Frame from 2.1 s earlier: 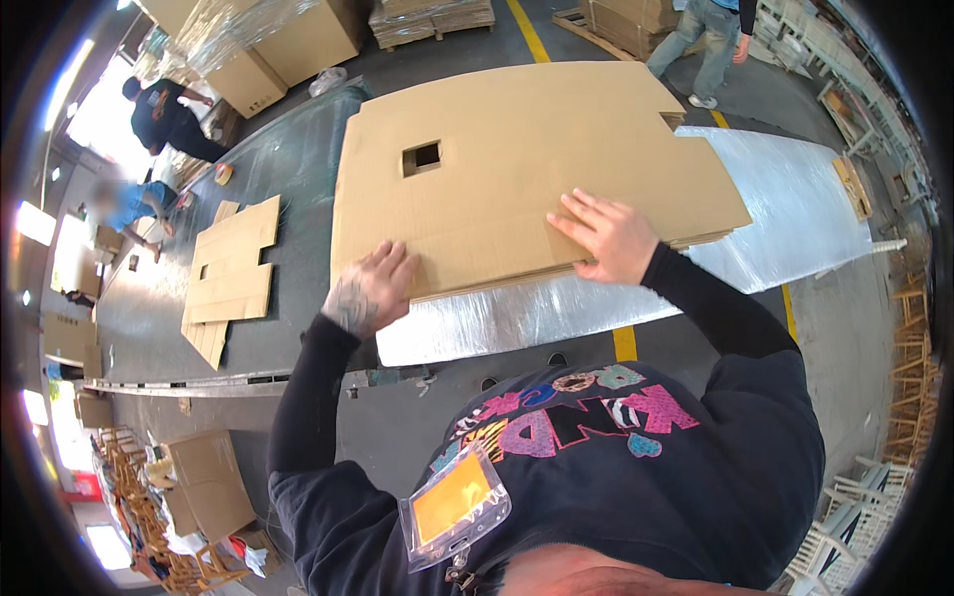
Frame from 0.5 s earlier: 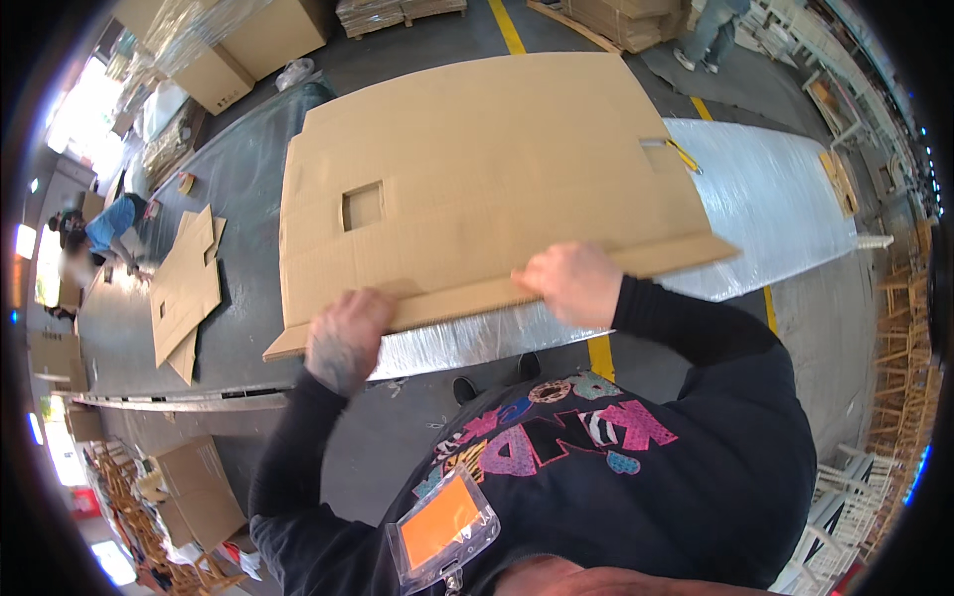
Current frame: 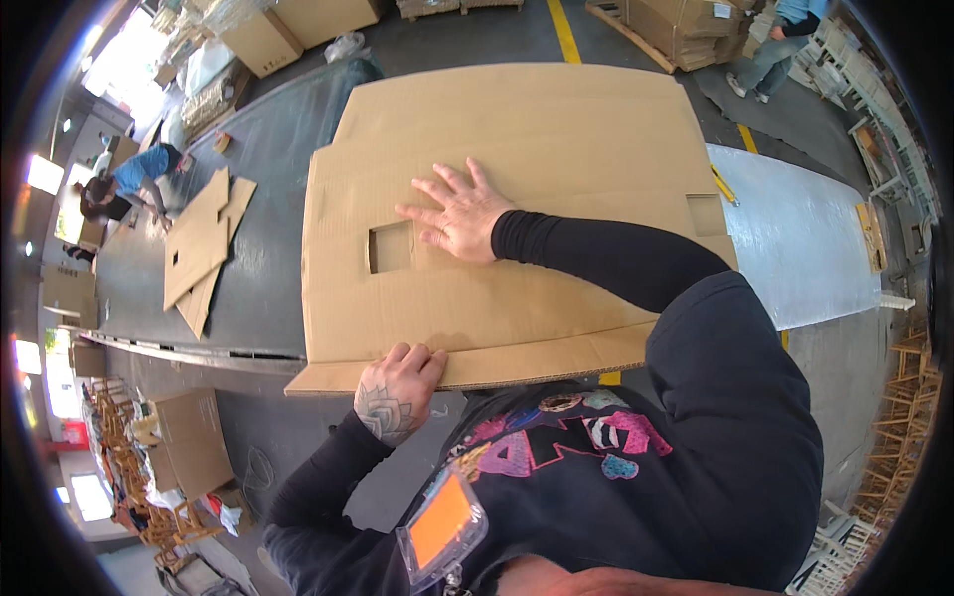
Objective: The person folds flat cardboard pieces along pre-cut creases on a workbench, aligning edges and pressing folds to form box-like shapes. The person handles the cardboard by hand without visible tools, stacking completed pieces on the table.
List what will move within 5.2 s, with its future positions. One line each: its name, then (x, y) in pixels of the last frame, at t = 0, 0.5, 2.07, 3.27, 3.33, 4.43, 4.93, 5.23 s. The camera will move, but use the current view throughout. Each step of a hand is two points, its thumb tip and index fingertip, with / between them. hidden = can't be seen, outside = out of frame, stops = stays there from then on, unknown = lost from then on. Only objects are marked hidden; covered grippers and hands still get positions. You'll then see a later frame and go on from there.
flat die-cut cardboard sheet: (499, 246) (501, 244) (478, 220) (486, 233) (485, 233) (485, 219) (436, 159) (332, 154)
left hand: (420, 386)/(439, 358) (428, 374)/(436, 350) (391, 382)/(389, 363) (466, 178)/(483, 137) (465, 177)/(481, 135) (471, 161)/(465, 149) (298, 260)/(224, 270) (271, 336)/(255, 318)
right hand: (422, 240)/(401, 207) (430, 235)/(407, 206) (525, 383)/(473, 288) (488, 111)/(530, 111) (487, 110)/(529, 112) (491, 126)/(492, 120) (447, 38)/(445, 33) (291, 35)/(294, 33)

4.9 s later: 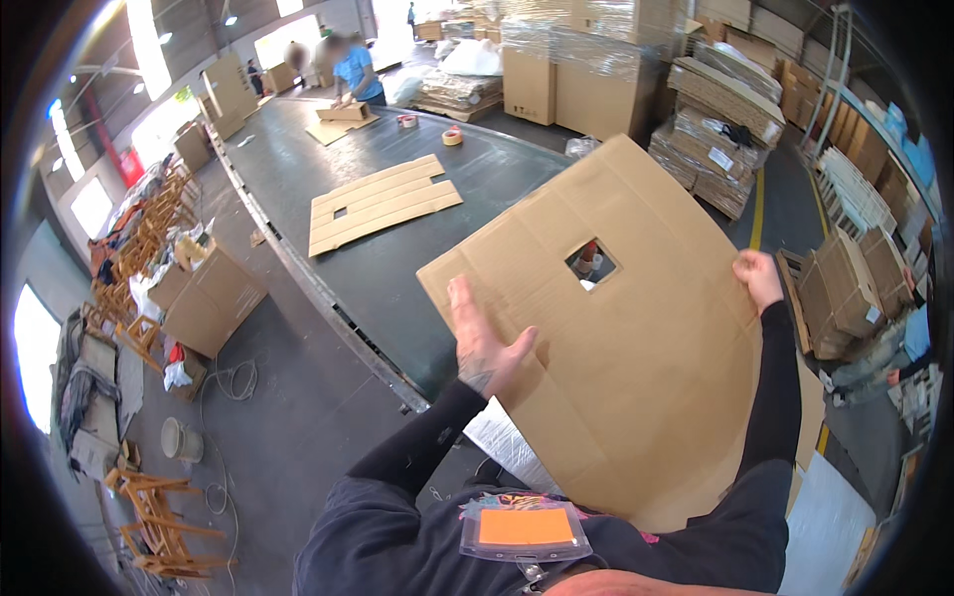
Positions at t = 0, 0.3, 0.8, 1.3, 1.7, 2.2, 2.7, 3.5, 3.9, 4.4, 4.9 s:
flat die-cut cardboard sheet: (634, 328) (566, 253) (428, 167) (425, 204) stops
flat die-cut cardboard sheet: (798, 399) (798, 399) (798, 399) (688, 406) (697, 411) (697, 388) (691, 386) (682, 404) (683, 404) (680, 392) (690, 387)
left hand: (532, 334)/(466, 276) (456, 365)/(434, 328) (378, 191)/(386, 194) (575, 442)/(630, 407) (576, 434)/(632, 415) (601, 430)/(639, 396) (534, 346)/(541, 333) (523, 347)/(529, 323) (519, 352)/(526, 326) (524, 357)/(528, 331) (610, 425)/(647, 399)
right hand: (729, 261)/(729, 255) (648, 154)/(646, 152) (594, 157)/(614, 118) (638, 477)/(685, 431) (688, 503)/(689, 468) (684, 476)/(703, 440) (669, 482)/(695, 448) (769, 519)/(775, 517) (766, 527)/(771, 525) (774, 526)/(781, 527) (795, 531)/(793, 534)

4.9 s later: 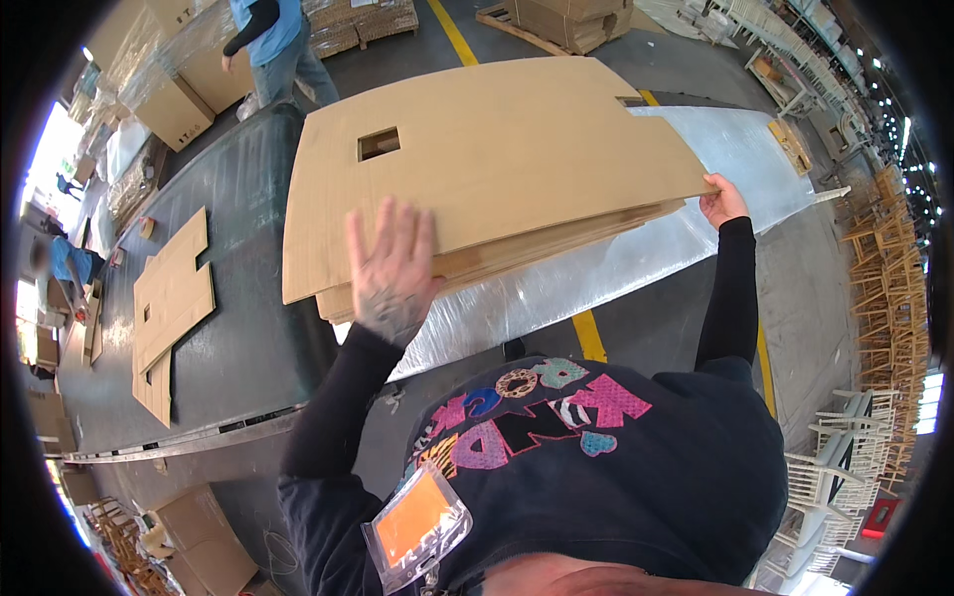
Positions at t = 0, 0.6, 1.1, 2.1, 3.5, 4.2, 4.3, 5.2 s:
flat die-cut cardboard sheet: (477, 161) (487, 190) (492, 167) (531, 171) (514, 167) (521, 214) (515, 217) (500, 218)
left hand: (425, 265)/(426, 212) (467, 293)/(465, 259) (459, 301)/(465, 273) (501, 287)/(512, 254) (491, 252)/(499, 242) (552, 334)/(545, 316) (551, 338)/(544, 307) (509, 210)/(503, 156)
right hand: (704, 171)/(705, 174) (525, 175)/(520, 140) (456, 235)/(429, 206) (547, 216)/(524, 188) (460, 203)/(438, 174) (450, 165)/(446, 129) (459, 161)/(453, 120) (446, 143)/(456, 125)

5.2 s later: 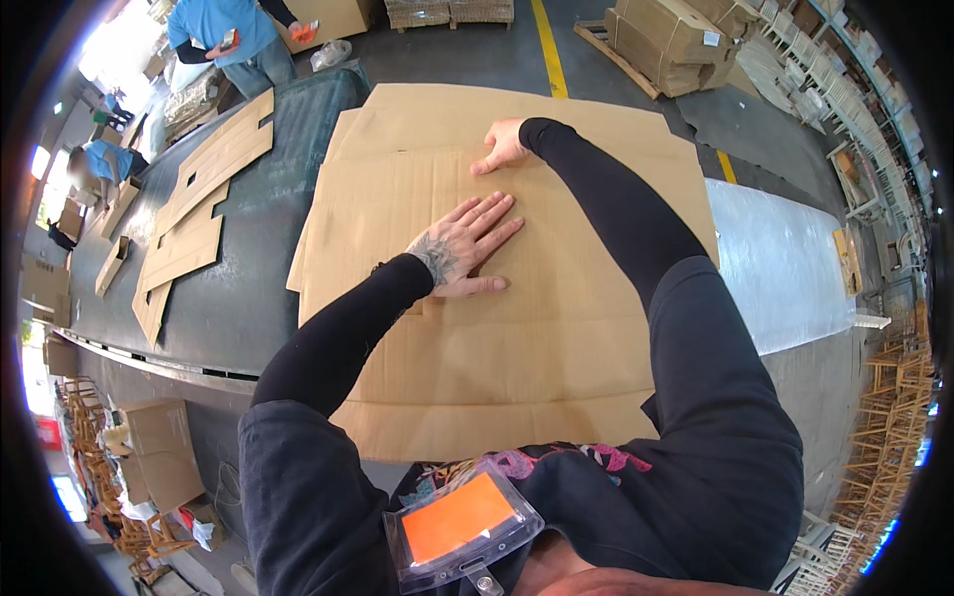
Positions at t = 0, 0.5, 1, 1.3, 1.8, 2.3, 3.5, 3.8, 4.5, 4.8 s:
flat die-cut cardboard sheet: (492, 291) (495, 317) (491, 275) (491, 272) (501, 291) (505, 234) (184, 204) (215, 170) stops
flat die-cut cardboard sheet: (596, 131) (596, 131) (596, 131) (596, 131) (596, 131) (596, 131) (596, 131) (521, 222) (507, 223) (490, 218)
left hand: (506, 283)/(520, 216) (500, 288)/(506, 231) (525, 308)/(554, 262) (537, 322)/(558, 258) (532, 301)/(555, 248) (530, 299)/(551, 247) (140, 257)/(147, 264) (305, 257)/(298, 203) (323, 297)/(305, 307) (322, 286)/(308, 292)
right hand: (467, 178)/(491, 155) (490, 199)/(490, 194) (516, 159)/(519, 120) (508, 153)/(506, 116) (535, 184)/(539, 172) (537, 146)/(553, 127) (408, 100)/(431, 55) (544, 361)/(531, 276) (624, 326)/(611, 289) (617, 323)/(611, 284)

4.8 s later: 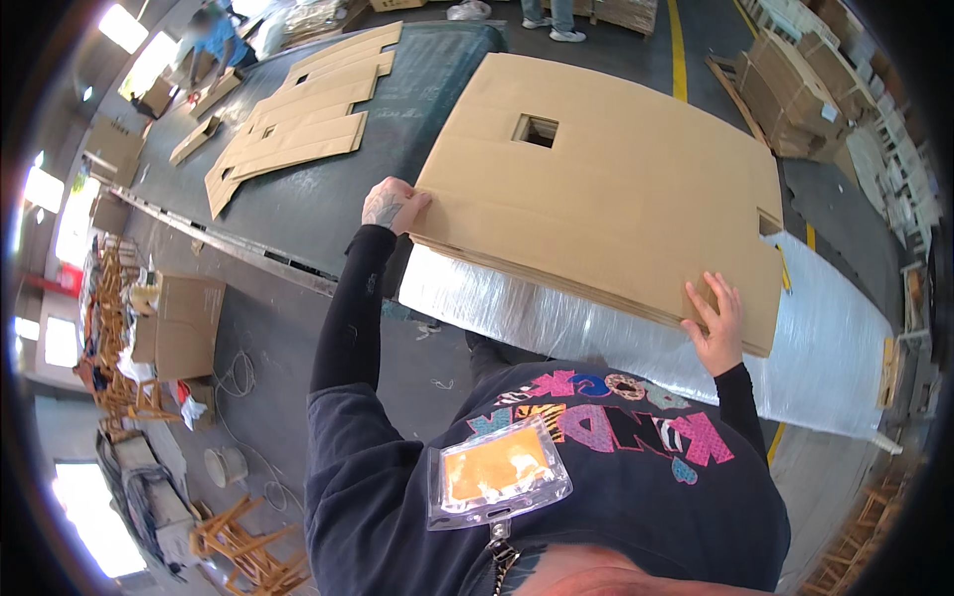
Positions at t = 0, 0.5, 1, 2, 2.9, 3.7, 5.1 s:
flat die-cut cardboard sheet: (604, 186) (607, 180) (608, 183) (668, 225) (683, 237) (656, 233) (647, 209)
left hand: (427, 194)/(410, 197) (389, 174)/(414, 177) (399, 173)/(421, 174) (545, 285)/(579, 257) (533, 279)/(568, 257) (539, 295)/(568, 272) (575, 292)/(584, 283)
right hand: (683, 324)/(689, 285) (678, 327)/(695, 283) (681, 329)/(697, 283) (676, 352)/(683, 314) (670, 347)/(678, 319) (686, 343)/(677, 310) (599, 203)/(591, 169)

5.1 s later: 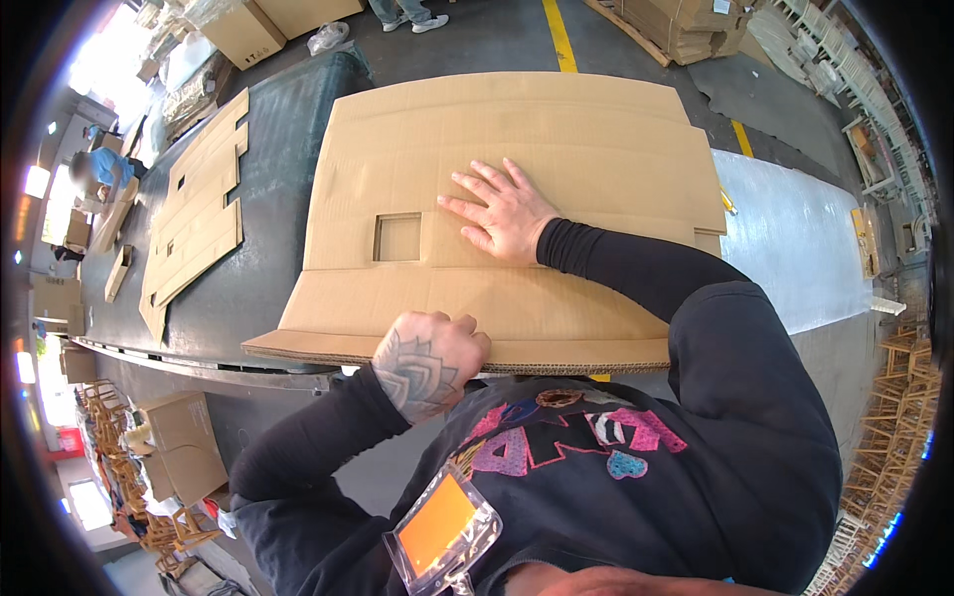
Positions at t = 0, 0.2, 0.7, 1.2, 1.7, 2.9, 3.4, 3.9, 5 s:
flat die-cut cardboard sheet: (499, 246) (493, 255) (489, 255) (488, 253) (501, 269) (517, 263) (523, 212) (381, 196) (183, 244)
left hand: (455, 366)/(463, 351) (476, 393)/(477, 372) (487, 391)/(480, 381) (497, 238)/(512, 173) (508, 235)/(521, 176) (539, 289)/(566, 238) (497, 317)/(505, 282) (403, 384)/(377, 344) (245, 243)/(243, 222)
right hand: (465, 231)/(442, 198) (467, 242)/(442, 207) (491, 154)/(503, 100) (491, 155)/(502, 117) (507, 147)/(508, 125) (536, 195)/(538, 190) (531, 83)/(526, 36) (368, 32)/(368, 16) (537, 283)/(549, 216)

